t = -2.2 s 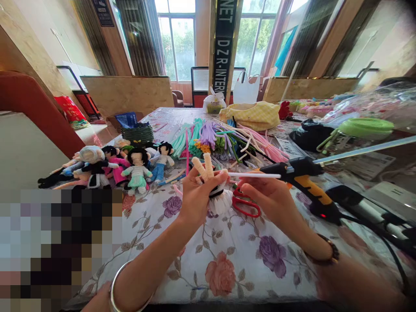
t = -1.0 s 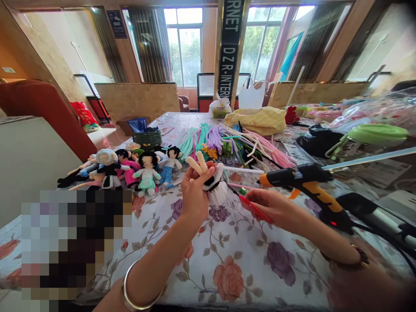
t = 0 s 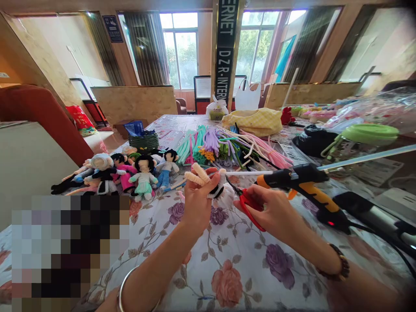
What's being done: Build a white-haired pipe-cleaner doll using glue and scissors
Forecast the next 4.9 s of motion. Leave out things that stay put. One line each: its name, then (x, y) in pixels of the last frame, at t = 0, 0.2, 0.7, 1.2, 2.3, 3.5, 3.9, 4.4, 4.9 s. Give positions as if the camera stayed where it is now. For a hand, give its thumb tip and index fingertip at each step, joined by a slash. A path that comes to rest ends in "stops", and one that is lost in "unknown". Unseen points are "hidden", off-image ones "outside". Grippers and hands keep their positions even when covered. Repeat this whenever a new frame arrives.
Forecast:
unfinished white pipe-cleaner doll: (216, 185) (215, 186) (213, 184) (213, 184) (196, 178) (189, 177) (194, 178) stops
red-handled scissors: (244, 201) (244, 202) (243, 202) (243, 203) (230, 196) (217, 192) (222, 193) stops
white pipe cleaner: (249, 174) (249, 175) (248, 179) (249, 180) (229, 168) (199, 162) (203, 162) (209, 161) (209, 160)
left hand: (221, 173)/(214, 171) (222, 174)/(214, 172) (225, 176)/(214, 176) (225, 177)/(213, 177) (211, 169)/(199, 173) (199, 164)/(187, 167) (203, 165)/(191, 167) stops
right hand: (235, 201)/(249, 208) (236, 202)/(247, 207) (238, 203)/(245, 200) (237, 204)/(248, 209) (225, 198)/(223, 207) (209, 192)/(214, 198) (209, 193)/(223, 200) (214, 189)/(228, 204) (212, 192)/(226, 203)

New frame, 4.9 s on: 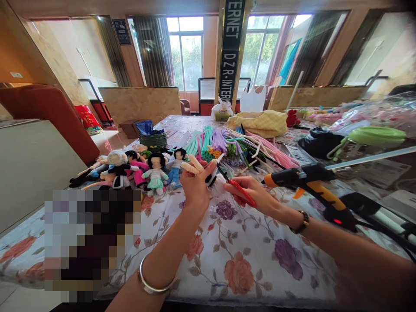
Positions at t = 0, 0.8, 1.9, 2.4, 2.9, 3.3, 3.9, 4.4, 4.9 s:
unfinished white pipe-cleaner doll: (208, 175) (210, 176) (241, 185) (252, 178) (256, 184) (255, 184) (254, 187) (256, 190) (258, 190)
red-handled scissors: (236, 186) (245, 185) (265, 212) stops
left hand: (216, 162)/(204, 164) (214, 161)/(203, 164) (255, 177)/(238, 166) (259, 178)/(253, 176) (258, 172)/(257, 181) (256, 173)/(256, 182) (251, 177)/(254, 182) (252, 180)/(257, 186) (253, 182)/(256, 188)
right hand: (224, 187)/(236, 198) (232, 182)/(242, 192) (251, 183)/(241, 187) (261, 181)/(254, 175) (261, 181)/(254, 174) (260, 180)/(252, 173) (257, 182)/(250, 178) (256, 180)/(255, 184) (259, 177)/(252, 181)

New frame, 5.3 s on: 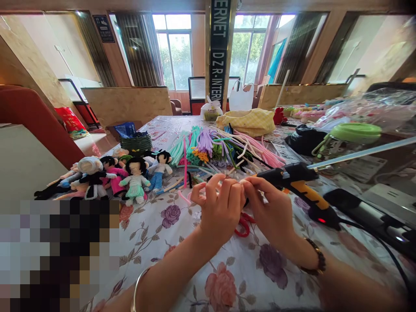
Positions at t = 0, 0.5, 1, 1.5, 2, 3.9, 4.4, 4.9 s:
unfinished white pipe-cleaner doll: (244, 198) (234, 186) (232, 190) (229, 190) (231, 193) (233, 202) stops
left hand: (239, 185)/(240, 195) (244, 188)/(220, 166) (242, 189)/(240, 190) (237, 187)/(236, 190) (244, 194)/(236, 189) (241, 189)/(233, 185) (239, 188)/(232, 183) (242, 190)/(234, 187)
right hand: (244, 182)/(238, 186) (249, 176)/(243, 174) (246, 177)/(240, 181) (242, 179)/(237, 184) (243, 181)/(239, 188) unknown

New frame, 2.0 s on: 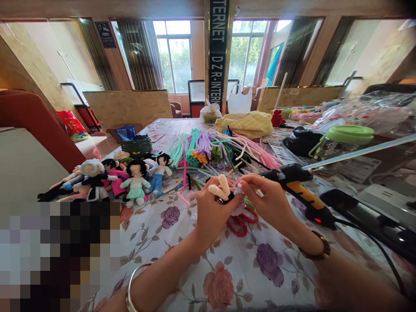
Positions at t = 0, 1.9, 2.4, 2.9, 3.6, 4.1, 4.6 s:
unfinished white pipe-cleaner doll: (229, 194) (231, 203) stops

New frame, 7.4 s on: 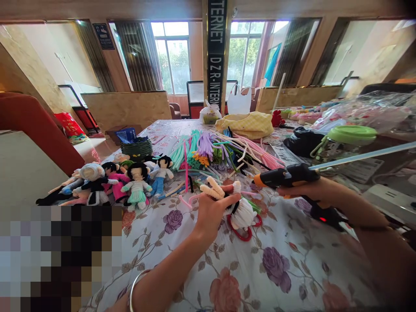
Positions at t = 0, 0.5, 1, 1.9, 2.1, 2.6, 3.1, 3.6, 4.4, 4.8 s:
unfinished white pipe-cleaner doll: (236, 206) (235, 207) (239, 207) (229, 195) (233, 190) (239, 185) (242, 195) (242, 203) stops
left hand: (243, 193)/(235, 187) (242, 193)/(236, 188) (245, 197)/(237, 190) (242, 198)/(237, 192) (241, 193)/(237, 183) (228, 188)/(225, 168) (238, 192)/(242, 185) (238, 193)/(246, 191) (240, 195)/(244, 189) (238, 192)/(244, 192)

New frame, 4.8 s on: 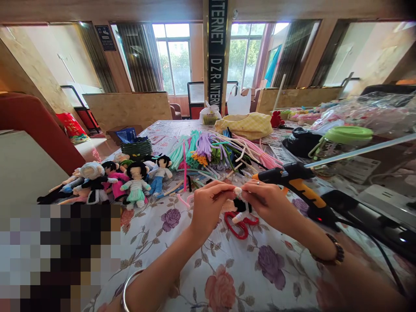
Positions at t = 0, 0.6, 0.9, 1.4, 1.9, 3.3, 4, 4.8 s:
unfinished white pipe-cleaner doll: (238, 204) (239, 205) (239, 205) (239, 205) (239, 204) (239, 208) (236, 212) (236, 212)
left hand: (234, 191)/(240, 191) (239, 192)/(241, 191) (240, 193)/(241, 191) (240, 194)/(239, 192) (240, 191)/(238, 188) (236, 190)/(238, 195) (236, 192)/(237, 200) (238, 193)/(237, 202)
right hand: (242, 192)/(241, 201) (243, 192)/(241, 201) (243, 192)/(241, 202) (243, 193)/(240, 202) (243, 192)/(240, 200) (241, 194)/(240, 204) (239, 198)/(235, 205) (236, 203)/(234, 206)

